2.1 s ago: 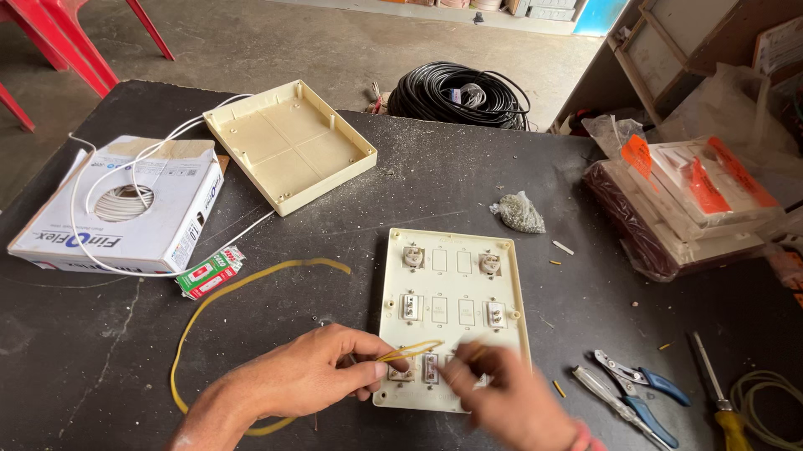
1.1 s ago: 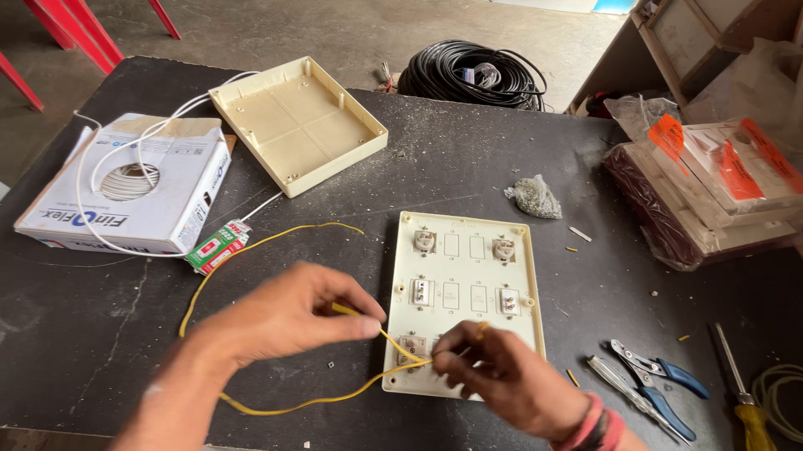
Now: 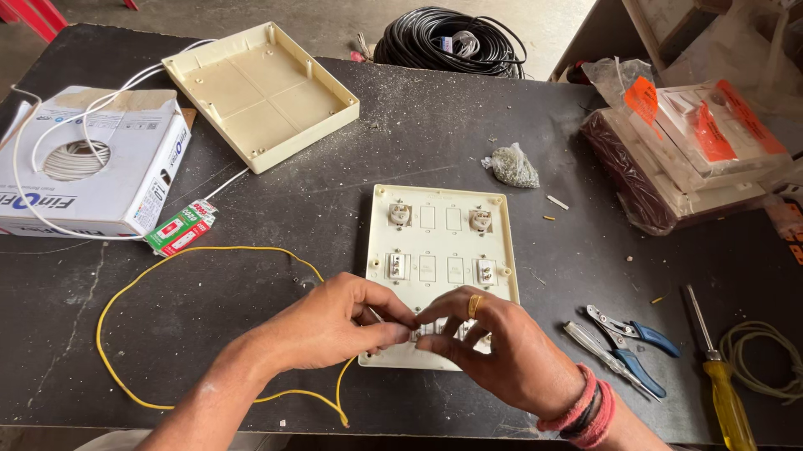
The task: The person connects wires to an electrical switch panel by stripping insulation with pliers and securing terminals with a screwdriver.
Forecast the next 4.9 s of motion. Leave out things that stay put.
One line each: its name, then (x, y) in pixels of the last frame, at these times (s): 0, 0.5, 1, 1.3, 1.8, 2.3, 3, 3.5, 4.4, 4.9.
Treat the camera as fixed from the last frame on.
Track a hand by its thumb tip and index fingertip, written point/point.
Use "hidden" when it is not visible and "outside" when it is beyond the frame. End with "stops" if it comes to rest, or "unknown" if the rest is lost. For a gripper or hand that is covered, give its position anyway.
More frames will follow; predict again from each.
yellow wire: (100, 345) (102, 362) (99, 353) (103, 351) (108, 349) (89, 347) (94, 349) (92, 348) (91, 349) (98, 352)
cream switch panel: (440, 276) (440, 276) (444, 267) (448, 256) stops
left hand: (404, 338)/(416, 331) (388, 350)/(384, 342) (390, 326)/(389, 325) (388, 311)/(388, 309) (390, 310)/(389, 311) (386, 312)/(391, 307) (384, 311)/(387, 307) (369, 304)/(371, 294) (376, 312)/(385, 301) (409, 325)/(409, 298)
right hand: (431, 350)/(425, 324) (452, 352)/(454, 333) (444, 373)/(435, 319) (455, 356)/(443, 295) (441, 328)/(434, 310) (453, 312)/(444, 297) (447, 309)/(440, 297) (450, 293)/(445, 326) (431, 314)/(439, 335) (429, 314)/(436, 341)

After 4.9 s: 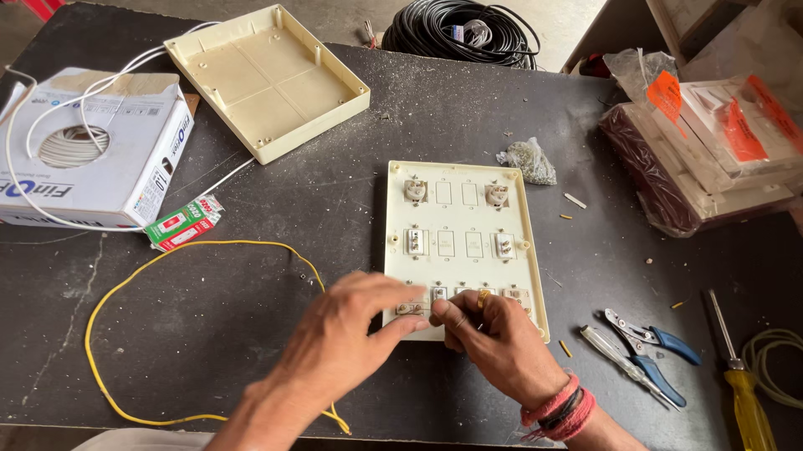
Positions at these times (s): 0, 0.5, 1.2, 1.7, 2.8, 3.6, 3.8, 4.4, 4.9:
yellow wire: (89, 348) (89, 351) (90, 351) (91, 350) (93, 353) (52, 357) (67, 358) (74, 358) (85, 357)
left hand: (421, 323)/(422, 294) (415, 313)/(418, 307) (423, 313)/(422, 308) (424, 310)/(421, 306) (428, 311)/(422, 293) (361, 293)/(358, 279) (362, 291)/(358, 279) (366, 293)/(363, 284) (371, 295)/(368, 285)
right hand: (440, 311)/(447, 339) (467, 305)/(463, 293) (463, 309)/(458, 295) (462, 310)/(458, 299) (458, 311)/(456, 298) (465, 304)/(467, 337) (470, 306)/(467, 334) (505, 272)/(478, 304) (480, 287)/(478, 329)

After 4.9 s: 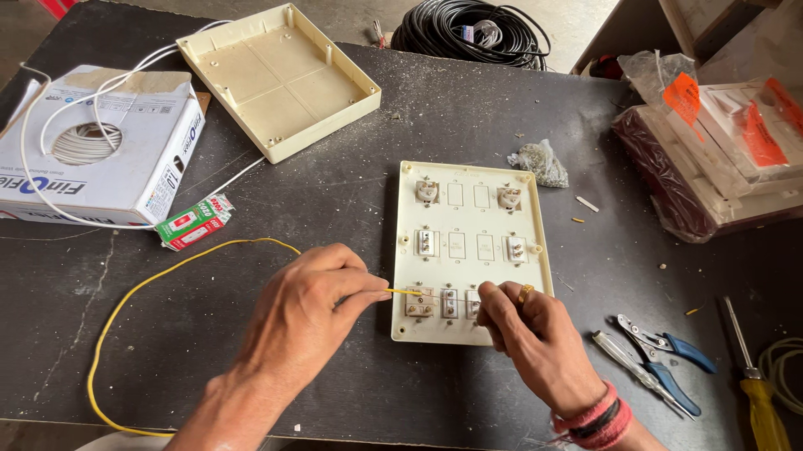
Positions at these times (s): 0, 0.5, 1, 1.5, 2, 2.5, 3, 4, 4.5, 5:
left hand: (379, 296)/(376, 286) (376, 297)/(373, 286) (425, 321)/(425, 305) (405, 312)/(419, 307) (411, 308)/(421, 302) (410, 311)/(421, 303) (408, 312)/(425, 299) (428, 309)/(423, 300) (428, 310)/(422, 302) (439, 311)/(430, 302)
right hand: (489, 290)/(485, 332) (473, 312)/(465, 311) (449, 318)/(450, 322) (479, 306)/(471, 290) (474, 311)/(465, 295) (475, 314)/(464, 296) (452, 324)/(451, 305) (455, 319)/(445, 299) stops

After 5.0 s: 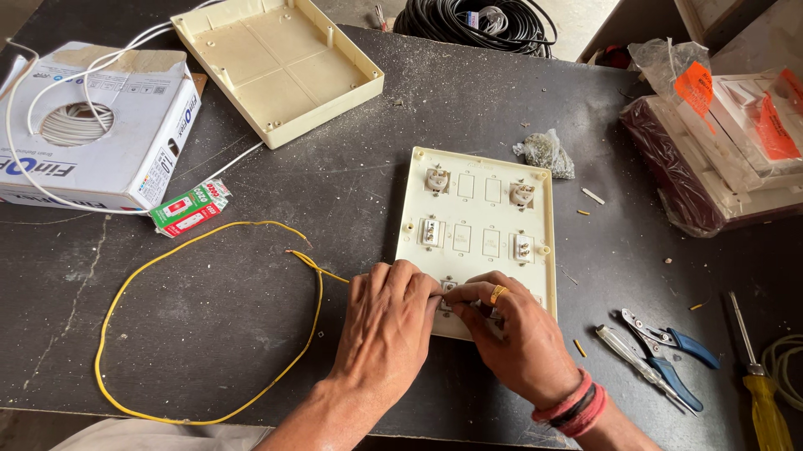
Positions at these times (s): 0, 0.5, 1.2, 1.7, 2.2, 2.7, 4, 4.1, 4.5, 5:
left hand: (439, 302)/(430, 293) (437, 304)/(431, 294) (404, 293)/(402, 287) (411, 291)/(412, 288) (448, 309)/(450, 296) stops
right hand: (457, 309)/(450, 292) (463, 315)/(458, 298) (464, 319)/(463, 299) (464, 318)/(462, 297) (475, 315)/(470, 295) (494, 312)/(478, 294) (494, 310)/(474, 287) (492, 309)/(473, 288) (489, 323)/(480, 294) (484, 319)/(481, 303)

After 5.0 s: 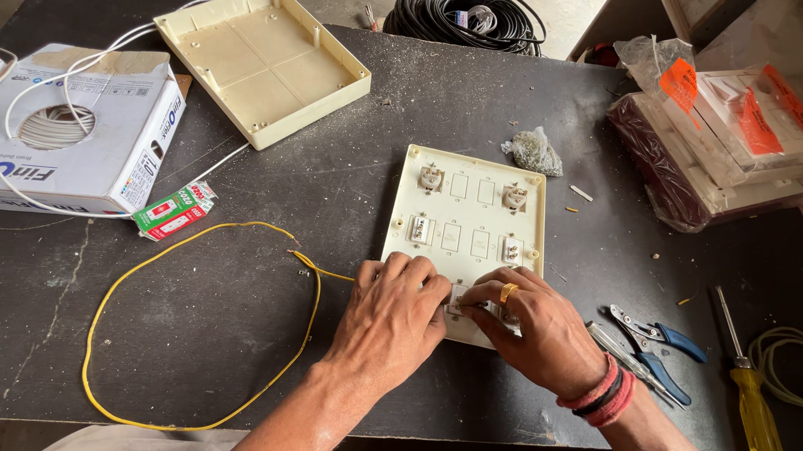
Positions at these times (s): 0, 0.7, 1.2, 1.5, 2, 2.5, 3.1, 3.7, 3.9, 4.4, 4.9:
yellow wire: (88, 353) (89, 350) (89, 351) (91, 349) (94, 347) (92, 346) (97, 346) (101, 342) stops
left hand: (436, 313)/(439, 295) (438, 313)/(439, 292) (438, 313)/(434, 292) (443, 311)/(436, 298) (445, 312)/(437, 294) (445, 311)/(438, 298) (446, 318)/(445, 285) (426, 309)/(423, 273) (453, 317)/(460, 286) (456, 323)/(463, 292) (459, 310)/(469, 296)
right hand: (471, 317)/(469, 302) (465, 315)/(460, 301) (464, 316)/(456, 298) (486, 318)/(476, 297) (481, 323)/(472, 305) (479, 322)/(470, 303) (476, 316)/(472, 300) (480, 322)/(481, 305) (488, 324)/(489, 306) (512, 310)/(503, 279) (507, 316)/(496, 289)

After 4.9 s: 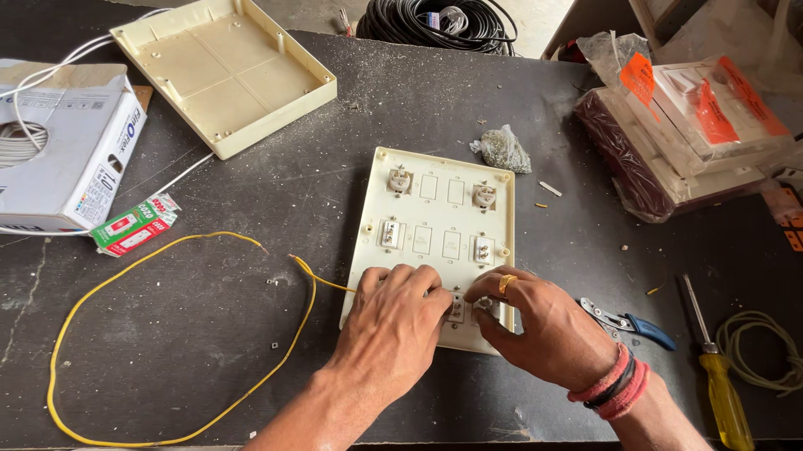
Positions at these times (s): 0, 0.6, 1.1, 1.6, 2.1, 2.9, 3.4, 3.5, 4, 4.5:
yellow wire: (53, 366) (55, 365) (57, 367) (61, 364) (58, 366) (56, 359) (86, 308) (64, 333) (49, 349) (41, 352)
left hand: (431, 318)/(442, 303) (438, 322)/(437, 307) (423, 308)/(431, 301) (391, 319)/(401, 276) (380, 299)/(376, 292) (398, 302)/(389, 293) (400, 304)/(392, 292) (396, 301)/(392, 293) (400, 311)/(393, 306) (397, 312)/(390, 307)
right hand: (478, 321)/(467, 295) (478, 331)/(464, 309) (476, 336)/(461, 314) (474, 333)/(467, 312) (471, 337)/(461, 312) (477, 311)/(480, 275) (726, 358)/(749, 360) (726, 358)/(742, 360) (683, 333)/(699, 326) (684, 342)/(701, 329)

